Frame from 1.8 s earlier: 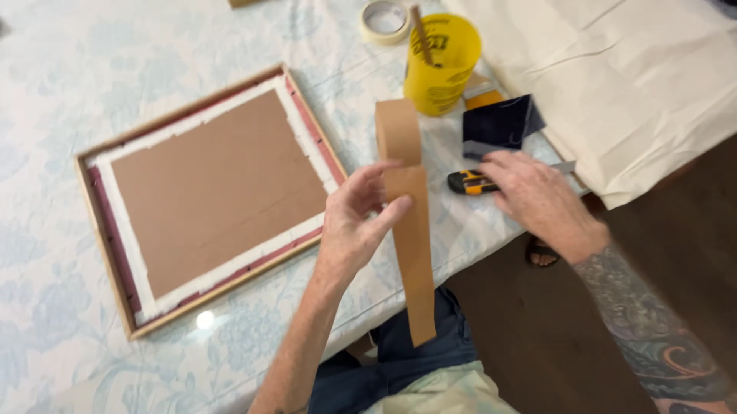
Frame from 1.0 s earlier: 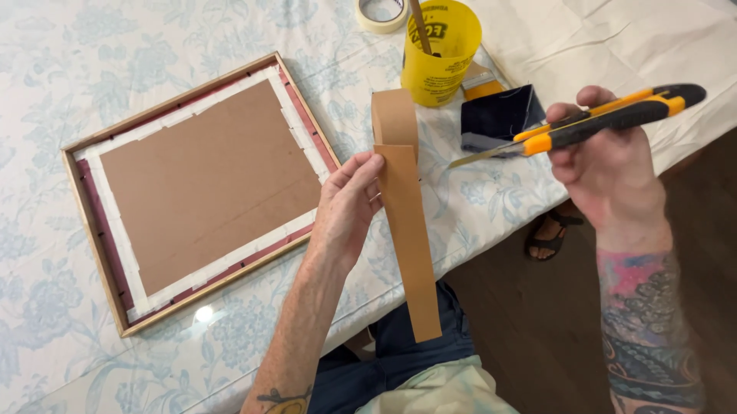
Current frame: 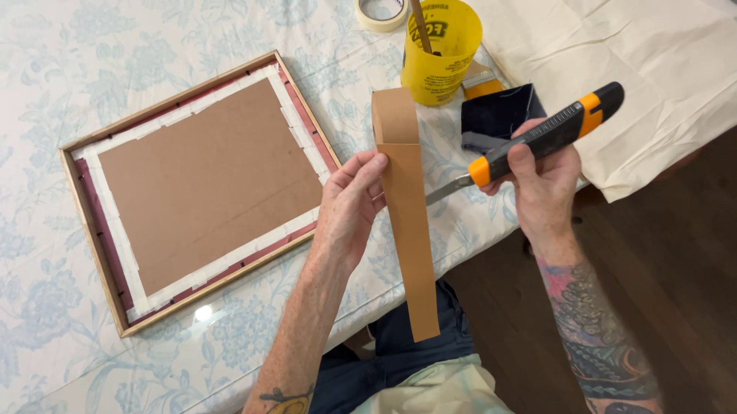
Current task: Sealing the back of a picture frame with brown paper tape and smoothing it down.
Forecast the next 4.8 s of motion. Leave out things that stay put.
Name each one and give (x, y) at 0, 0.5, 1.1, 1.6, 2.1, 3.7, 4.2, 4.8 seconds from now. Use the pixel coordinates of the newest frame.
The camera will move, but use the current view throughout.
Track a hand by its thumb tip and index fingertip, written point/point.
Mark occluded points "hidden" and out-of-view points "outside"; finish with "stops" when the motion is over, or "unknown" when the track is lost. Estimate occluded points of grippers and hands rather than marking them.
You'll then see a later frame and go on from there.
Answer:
brown paper tape strip: (411, 243) (427, 246) (425, 262) (409, 245) (401, 176) (330, 274) stops
black and orange utility knife: (539, 139) (532, 127) (540, 131) (633, 116) (489, 172) stops
foam brush with wooden handle: (421, 29) (421, 29) (421, 29) (421, 29) (421, 29) (421, 29) (444, 8) (458, 30)
left hand: (380, 163)/(390, 162) (431, 178)/(419, 155) (444, 189)/(428, 164) (412, 162)/(422, 151) (380, 79)/(372, 78) (227, 258)/(152, 227) (449, 91)/(417, 15) (447, 94)/(428, 17)
right hand: (513, 146)/(514, 138) (499, 132)/(502, 121) (515, 132)/(512, 122) (589, 125)/(580, 121) (488, 187)/(477, 157) (444, 3)/(476, 2) (435, 5)/(456, 3) (452, 33)/(476, 26)

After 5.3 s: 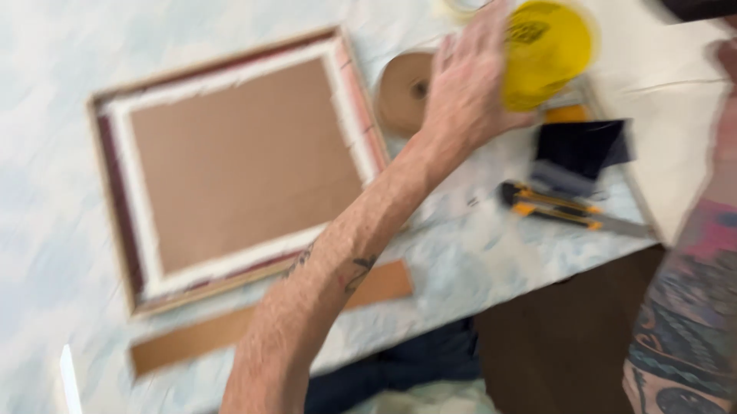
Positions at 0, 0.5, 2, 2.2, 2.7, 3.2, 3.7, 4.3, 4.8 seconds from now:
brown paper tape strip: (236, 329) (236, 329) (221, 343) (230, 340) (219, 340) (243, 337) (270, 322) (253, 334) (216, 323)
foam brush with wooden handle: (702, 9) (438, 188) (177, 353) (169, 357) (262, 321) (434, 265) (195, 358) (462, 270) (158, 367)
left hand: (536, 122)/(501, 8) (119, 347)/(98, 337) (137, 357)/(133, 355) (135, 360)/(134, 358) (144, 356)/(142, 349) (139, 366)/(138, 366) (145, 370)/(141, 364) (173, 375)/(161, 367) (359, 348)/(319, 326)
right hand: (716, 39)/(719, 16) (455, 191)/(451, 173) (169, 355)/(183, 338) (160, 361)/(175, 345) (257, 319)/(264, 310) (435, 254)/(441, 250) (195, 370)/(194, 353) (456, 266)/(467, 258) (159, 382)/(163, 363)

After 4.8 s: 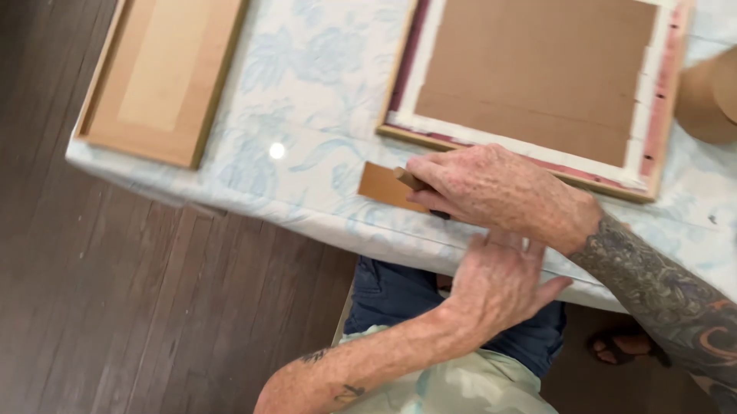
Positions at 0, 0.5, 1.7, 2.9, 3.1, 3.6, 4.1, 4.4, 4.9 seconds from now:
brown paper tape strip: (397, 191) (475, 211) (517, 203) (567, 183) (559, 185) (583, 186) (597, 164) (529, 149) (520, 156)
foam brush with wooden handle: (417, 186) (381, 158) outside hidden hidden hidden hidden hidden hidden
left hand: (569, 283)/(529, 244) (555, 281)/(519, 230) (537, 229)/(553, 211) (525, 192)/(529, 154) (484, 199)/(471, 141) (437, 211)/(440, 158) (401, 159)/(405, 117) (413, 102)/(418, 69) (414, 110)/(420, 80)
right hand: (413, 199)/(426, 185) (371, 171)/(378, 154) outside (695, 246)/(697, 235) (678, 222)/(703, 210) unknown

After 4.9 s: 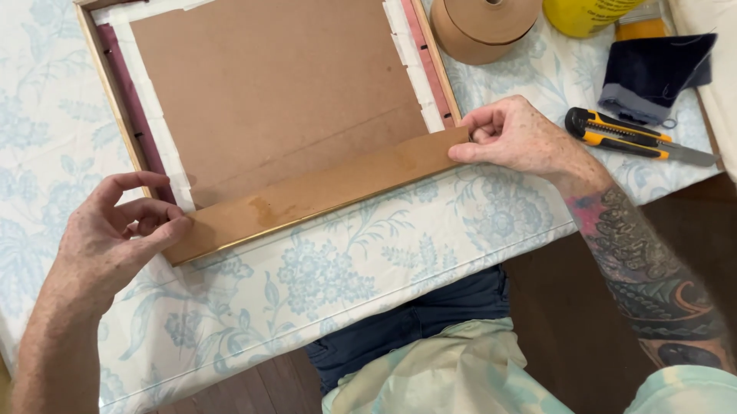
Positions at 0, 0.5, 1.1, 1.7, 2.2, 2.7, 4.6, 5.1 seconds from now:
brown paper tape strip: (320, 192) (322, 194) (328, 190) (330, 187) (330, 188) (332, 189) (294, 213) (311, 207)
left hand: (182, 223)/(169, 186) (185, 223)/(173, 192) (187, 223)/(174, 192) (189, 220)/(174, 197) (189, 221)/(176, 197) (189, 223)/(177, 195) (162, 263)/(149, 275) (189, 269)/(179, 284)
right hand: (450, 156)/(454, 151) (452, 155)/(460, 152) (456, 161)/(451, 135) (466, 159)/(476, 128) (472, 152)/(479, 127) (477, 147)/(484, 125) unknown

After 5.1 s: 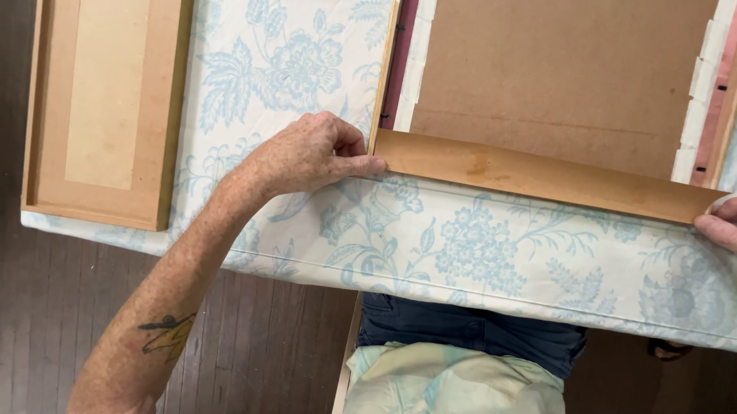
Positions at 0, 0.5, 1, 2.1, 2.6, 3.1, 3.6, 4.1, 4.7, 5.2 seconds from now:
brown paper tape strip: (539, 176) (538, 177) (534, 170) (565, 168) (566, 169) (563, 172) (556, 173) (564, 177) (588, 192) (588, 192)
left hand: (381, 169)/(358, 177) (384, 166)/(352, 183) (368, 160)/(342, 181) (512, 235)/(508, 178) (503, 229)/(510, 172) (436, 216)/(414, 154) (607, 293)/(594, 196) (420, 212)/(392, 151) outside outside

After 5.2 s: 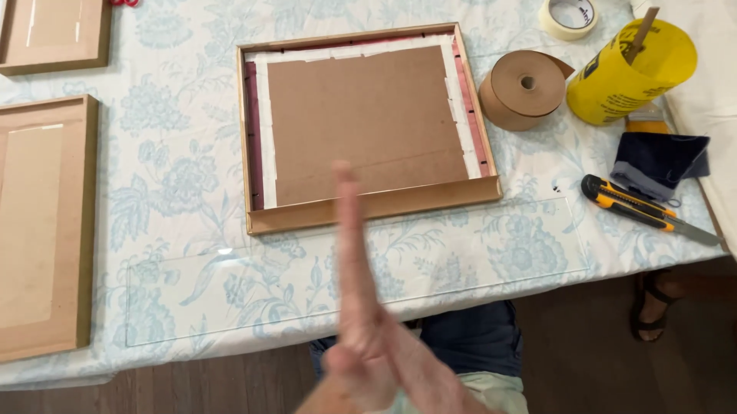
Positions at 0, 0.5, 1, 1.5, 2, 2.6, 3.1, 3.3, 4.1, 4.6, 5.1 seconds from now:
brown paper tape strip: (378, 205) (378, 205) (378, 205) (381, 186) (379, 186) (350, 189) (314, 195) (314, 193) (337, 191) (368, 180) (374, 176)
left hand: (340, 359)/(359, 204) (385, 353)/(371, 262) (278, 237)/(261, 232) (278, 226)/(275, 229) (277, 220)/(278, 232) (270, 219)/(267, 235) (252, 220)/(257, 241) (247, 224)/(256, 241) (264, 222)/(260, 224) (271, 223)/(273, 220) (272, 222)/(273, 219)
right hand: (394, 363)/(382, 302) (452, 296)/(412, 208) (497, 190)/(524, 152) (489, 183)/(492, 177) (487, 185)/(487, 177) (403, 204)/(404, 192) (370, 205)/(373, 198) (340, 216)/(341, 205) (291, 223)/(280, 222) (394, 199)/(394, 194) (488, 189)/(485, 177)

